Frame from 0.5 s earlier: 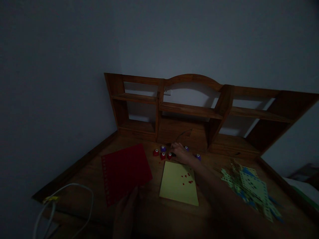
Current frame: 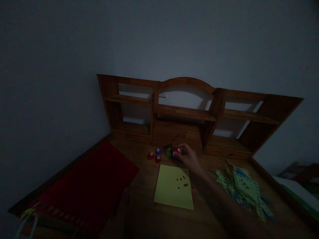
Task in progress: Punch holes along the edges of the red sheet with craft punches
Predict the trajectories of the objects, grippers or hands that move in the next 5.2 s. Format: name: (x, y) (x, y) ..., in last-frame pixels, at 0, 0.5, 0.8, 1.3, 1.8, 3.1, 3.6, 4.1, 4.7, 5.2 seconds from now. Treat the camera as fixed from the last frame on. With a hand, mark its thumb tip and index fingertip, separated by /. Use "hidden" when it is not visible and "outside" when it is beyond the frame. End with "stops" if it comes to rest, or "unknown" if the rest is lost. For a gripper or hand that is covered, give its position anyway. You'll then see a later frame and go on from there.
red paper sheet: (87, 187) (151, 158) (175, 147) (164, 143) (172, 146) hidden (179, 152) (178, 152) (178, 154) (178, 155)
red craft punch: (177, 151) (190, 166) (192, 166) (184, 169) (184, 172) stops
right hand: (175, 153)/(177, 147) (185, 167)/(189, 164) (187, 166)/(190, 161) (183, 173)/(182, 164) (180, 180)/(179, 167) (179, 180)/(182, 179) (180, 177)/(183, 178) (184, 172)/(187, 181) (183, 173)/(181, 175) (184, 172)/(186, 180)

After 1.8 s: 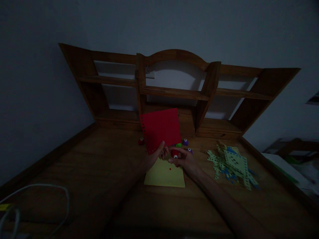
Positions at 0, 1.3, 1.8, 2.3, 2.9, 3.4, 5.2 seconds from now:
red paper sheet: (161, 129) hidden (169, 134) (168, 135) (168, 136) (168, 137) hidden
right hand: (170, 161)/(170, 149) (168, 162)/(173, 160) (170, 158)/(173, 160) (175, 153)/(177, 162) (173, 154)/(171, 157) (174, 153)/(177, 161) (176, 149)/(169, 152)

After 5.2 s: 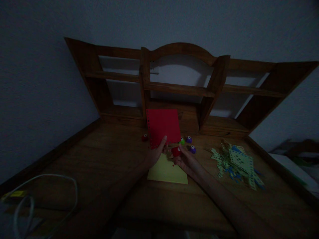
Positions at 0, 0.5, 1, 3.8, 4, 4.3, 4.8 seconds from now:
red paper sheet: hidden hidden (160, 125) hidden (170, 131) stops
red craft punch: (175, 152) (181, 148) (183, 146) (178, 148) stops
right hand: (180, 146)/(173, 149) (185, 141)/(177, 148) (186, 145)/(182, 146) (178, 150)/(179, 148) stops

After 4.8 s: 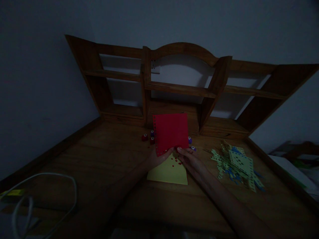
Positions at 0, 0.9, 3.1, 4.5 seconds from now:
red paper sheet: (171, 132) hidden (160, 126) (163, 129)
right hand: (179, 150)/(178, 150) (180, 150)/(180, 150) (183, 143)/(177, 149) (187, 142)/(178, 150)

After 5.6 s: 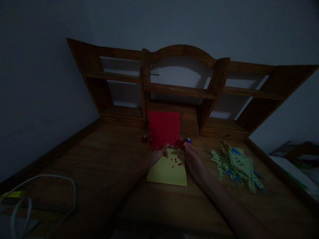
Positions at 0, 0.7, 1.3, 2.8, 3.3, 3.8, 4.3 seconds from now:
red paper sheet: (165, 129) (168, 127) (174, 125) (173, 131) (173, 132) (165, 132) (164, 131)
red craft punch: (181, 144) (183, 144) (187, 142) (192, 143) (192, 143) (186, 144) (183, 144)
left hand: (168, 143)/(167, 156) (166, 140)/(161, 150) (162, 138)/(162, 140) (156, 135)/(160, 138) (170, 141)/(172, 143) (172, 145)/(172, 153) (168, 141)/(166, 156)
right hand: (185, 145)/(181, 144) (186, 145)/(183, 144) (188, 145)/(187, 142) (197, 141)/(193, 142) (198, 140)/(194, 142) (191, 142)/(186, 143) (189, 142)/(184, 142)

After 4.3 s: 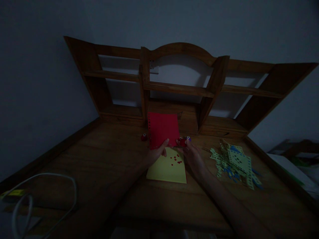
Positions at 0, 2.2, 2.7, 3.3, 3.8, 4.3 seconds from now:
red craft punch: (182, 143) (176, 149) (176, 149) (179, 149) (180, 150) (190, 146)
right hand: (188, 141)/(183, 141) (177, 149)/(175, 148) (177, 149)/(176, 150) (180, 147)/(179, 149) (182, 142)/(177, 149) (190, 143)/(190, 154)

